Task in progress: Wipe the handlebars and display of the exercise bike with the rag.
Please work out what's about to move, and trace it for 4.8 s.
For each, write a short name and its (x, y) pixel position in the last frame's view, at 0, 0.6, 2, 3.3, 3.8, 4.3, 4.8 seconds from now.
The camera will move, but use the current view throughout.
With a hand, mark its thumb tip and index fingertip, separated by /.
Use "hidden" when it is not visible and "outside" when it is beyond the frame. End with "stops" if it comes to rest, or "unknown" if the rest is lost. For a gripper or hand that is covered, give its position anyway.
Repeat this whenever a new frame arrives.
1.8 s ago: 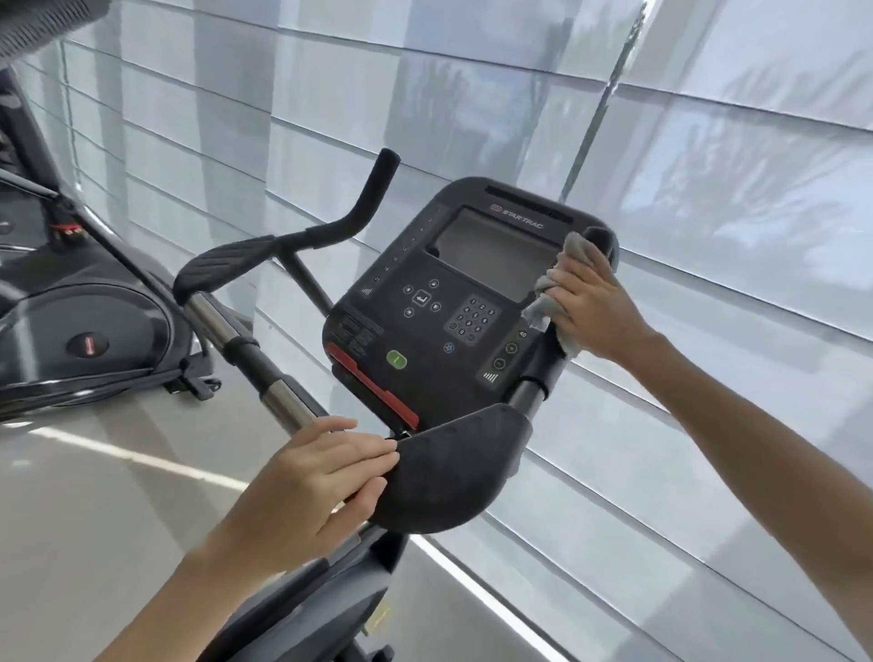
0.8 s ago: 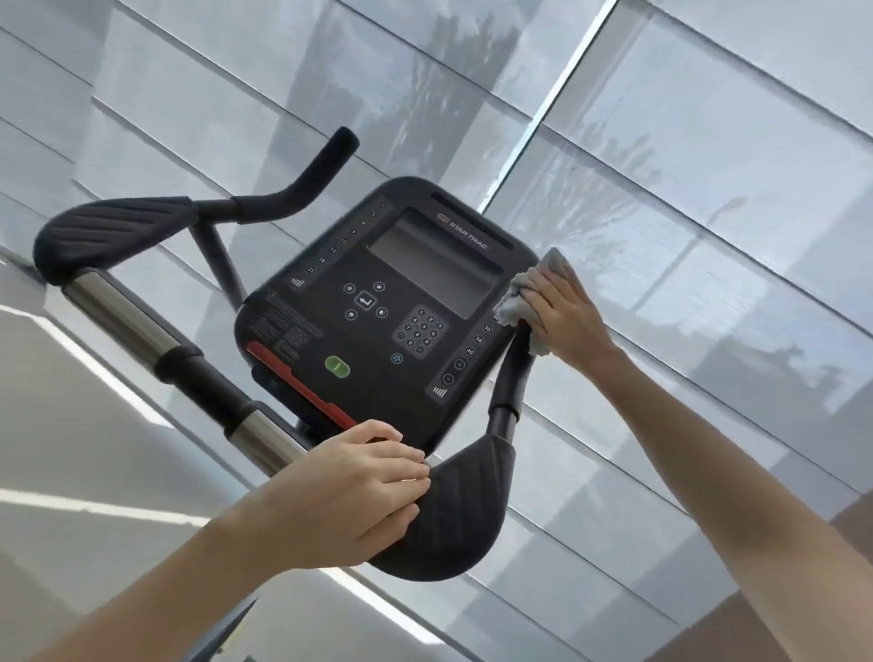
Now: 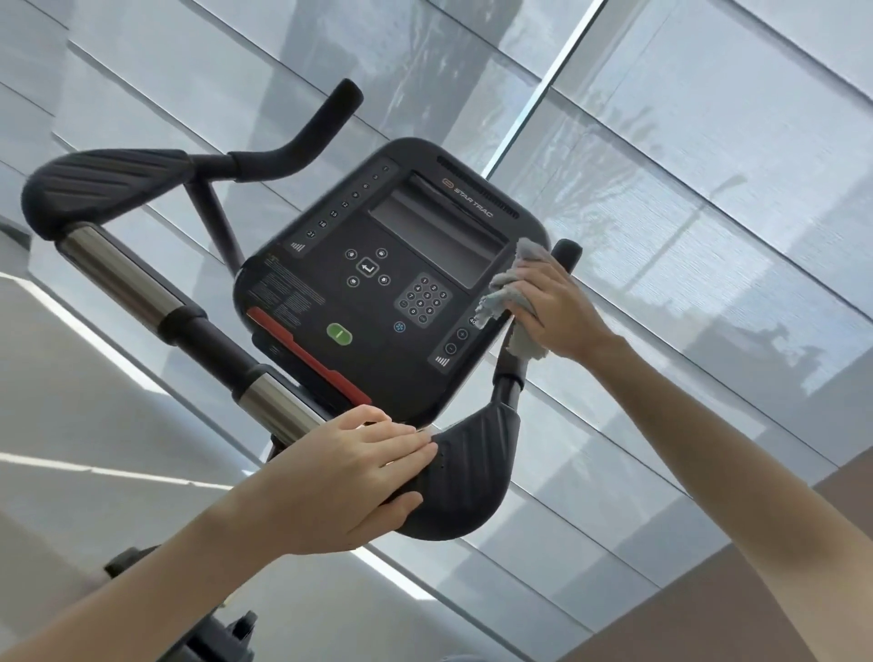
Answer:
light blue-grey rag: (516, 292) (505, 331) (489, 388) (492, 440) (497, 415) (534, 408) (483, 492)
left hand: (419, 494)/(432, 458) (417, 495)/(425, 456) (416, 489)/(424, 453) (417, 500)/(422, 457) (418, 499)/(422, 457) (401, 505)/(405, 463) (397, 508)/(403, 462)
right hand: (506, 298)/(502, 292) (500, 336)/(492, 339) (483, 389)/(490, 412) (495, 447)/(479, 423) (504, 424)/(492, 395) (548, 388)/(528, 367) (496, 502)/(477, 469)

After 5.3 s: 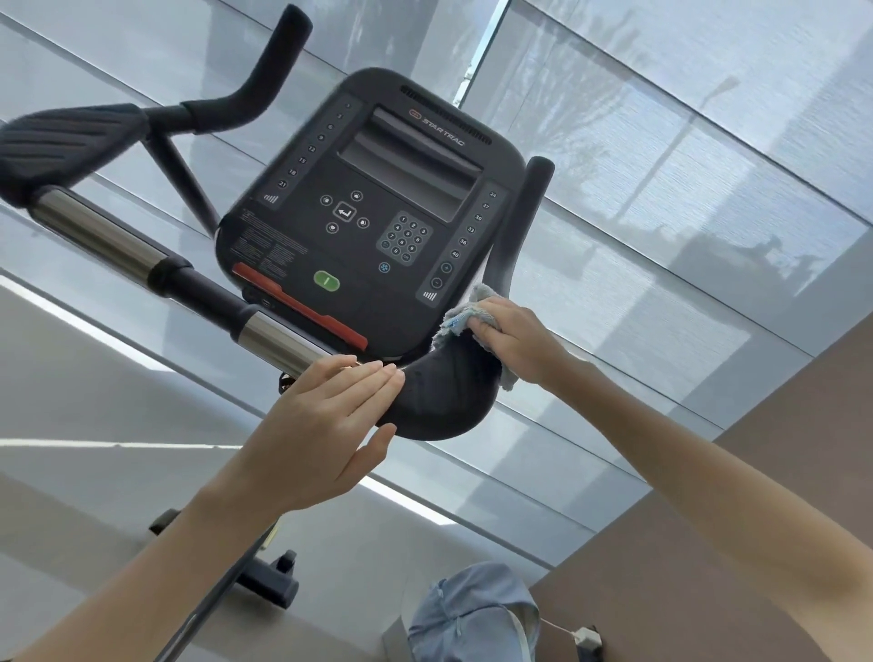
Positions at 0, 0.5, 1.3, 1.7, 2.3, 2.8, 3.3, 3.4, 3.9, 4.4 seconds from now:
light blue-grey rag: (471, 322) (401, 353) (419, 353) (455, 336) (459, 320) (415, 359) (516, 364) (486, 343) (490, 409) (472, 391)
left hand: (395, 420)/(397, 384) (348, 426)/(351, 387) (362, 401)/(367, 375) (350, 392)/(366, 373) (349, 394)/(365, 378) (345, 406)/(355, 373) (386, 423)/(382, 387) (386, 424)/(380, 388) (384, 441)/(382, 391) (389, 446)/(388, 394)
right hand: (473, 318)/(458, 336) (393, 350)/(398, 369) (421, 351)/(411, 359) (450, 332)/(438, 342) (455, 314)/(436, 317) (412, 378)/(399, 357) (527, 348)/(502, 342) (493, 330)/(474, 323) (507, 395)/(490, 387) (470, 409)/(463, 387)

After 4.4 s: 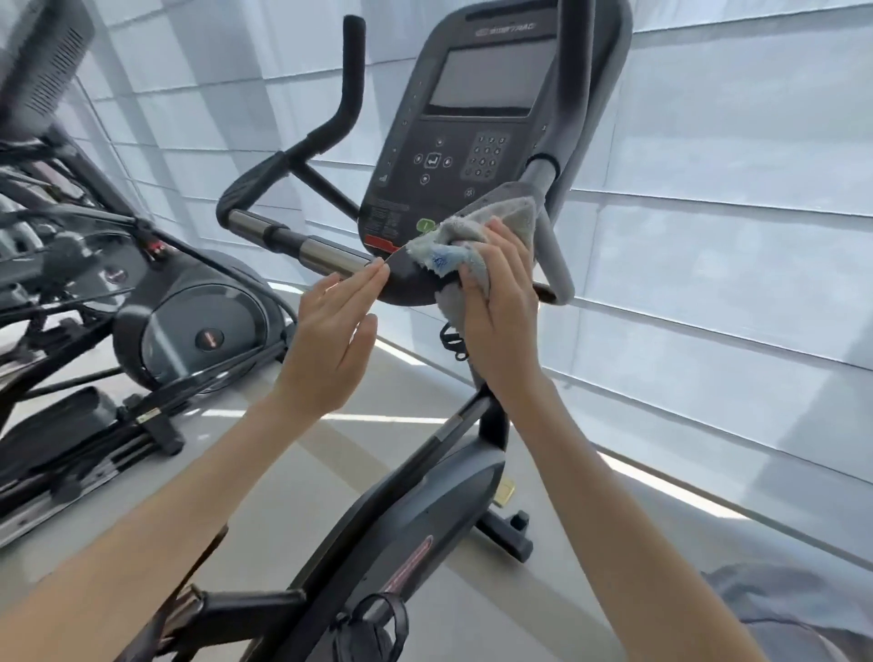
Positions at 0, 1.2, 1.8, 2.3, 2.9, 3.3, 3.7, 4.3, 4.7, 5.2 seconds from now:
light blue-grey rag: (467, 248) (488, 243) (449, 254) (367, 275) (398, 241) (332, 252) (367, 248) (358, 252) (324, 247) (306, 250)
left hand: (367, 305)/(380, 269) (359, 307)/(381, 273) (317, 308)/(343, 272) (296, 306)/(315, 268) (283, 277)/(295, 238) (280, 267)/(295, 236) (279, 264)/(294, 234) (280, 265)/(294, 234) (276, 260)/(292, 233) (274, 259)/(291, 234)
right hand: (465, 266)/(459, 248) (490, 251)/(511, 221) (431, 279)/(468, 252) (335, 296)/(384, 276) (364, 249)/(399, 250) (318, 219)/(309, 245) (353, 236)/(360, 257) (342, 240)/(347, 261) (330, 253)/(315, 225) (300, 272)/(313, 247)

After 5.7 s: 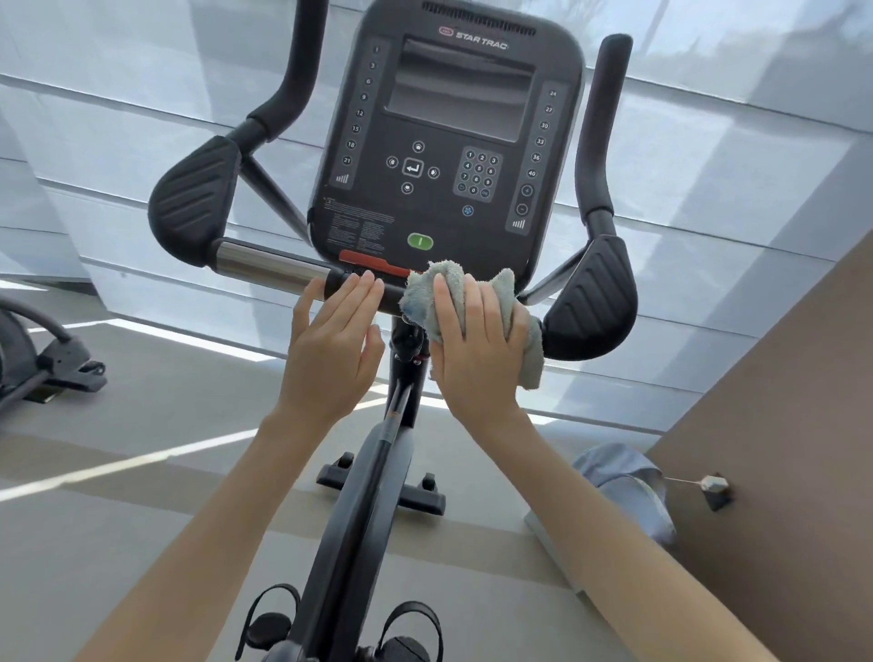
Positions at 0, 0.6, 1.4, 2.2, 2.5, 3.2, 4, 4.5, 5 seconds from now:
light blue-grey rag: (461, 308) (474, 313) (444, 304) (464, 306) (385, 286) (404, 302) (397, 292) (400, 287) (459, 301)
left hand: (370, 318)/(373, 285) (365, 320)/(372, 283) (359, 327)/(375, 284) (313, 318)/(314, 273) (286, 315)/(297, 266) (282, 314)/(295, 266) (285, 318)/(296, 268) stops
right hand: (444, 316)/(448, 278) (457, 321)/(463, 284) (419, 307)/(434, 272) (451, 314)/(466, 283) (340, 281)/(357, 254) (416, 335)/(383, 294) (384, 303)/(375, 263) (367, 287)/(385, 265) (448, 294)/(463, 289)

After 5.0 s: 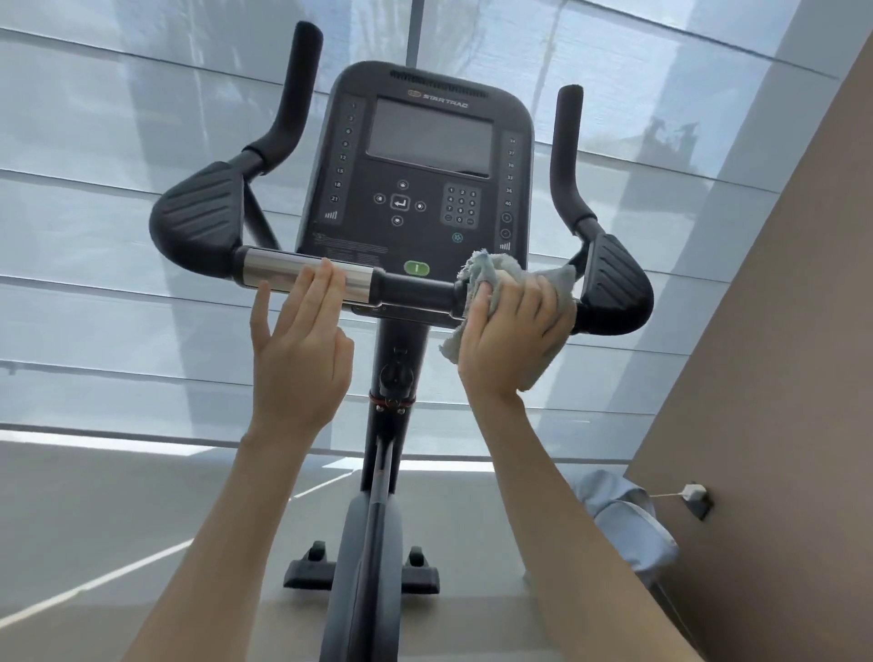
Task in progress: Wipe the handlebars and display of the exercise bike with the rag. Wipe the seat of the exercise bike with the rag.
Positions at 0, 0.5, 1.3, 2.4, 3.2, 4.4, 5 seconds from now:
light blue-grey rag: (502, 289) (507, 288) (404, 283) outside outside outside outside
right hand: (494, 282)/(501, 280) (503, 285)/(512, 282) (394, 286)/(402, 263) outside outside outside outside

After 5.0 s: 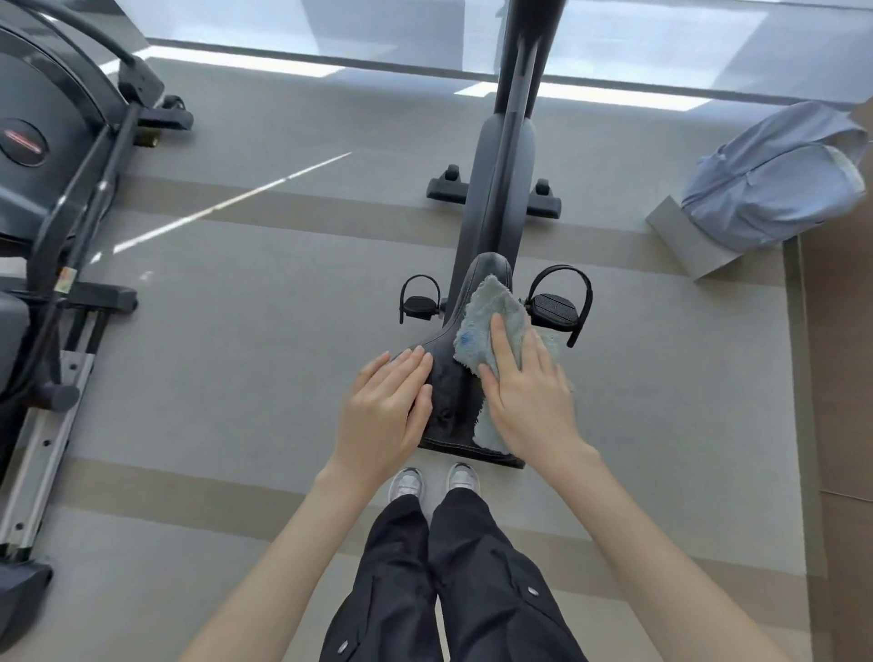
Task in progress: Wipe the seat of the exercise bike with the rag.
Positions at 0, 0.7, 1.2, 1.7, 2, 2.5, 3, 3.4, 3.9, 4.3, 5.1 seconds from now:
light blue-grey rag: (491, 332) (497, 333) (491, 283) (487, 265) (507, 317) (498, 282) (517, 354) (523, 361) (539, 398) (531, 375) (484, 270)
left hand: (420, 380)/(425, 356) (447, 370)/(446, 350) (446, 369)/(447, 351) (446, 366)/(444, 349) (448, 367)/(444, 352) (452, 370)/(448, 346) (459, 364)/(463, 338) (455, 361)/(468, 340) (442, 364)/(471, 342) (441, 363)/(472, 343) (385, 343)/(407, 316)
right hand: (482, 363)/(501, 313) (487, 362)/(508, 312) (477, 296)/(514, 260) (474, 284)/(502, 247) (494, 329)/(524, 299) (488, 289)/(523, 262) (519, 379)/(527, 342) (516, 379)/(540, 347) (518, 404)/(557, 396) (514, 365)/(544, 343) (470, 271)/(492, 237)

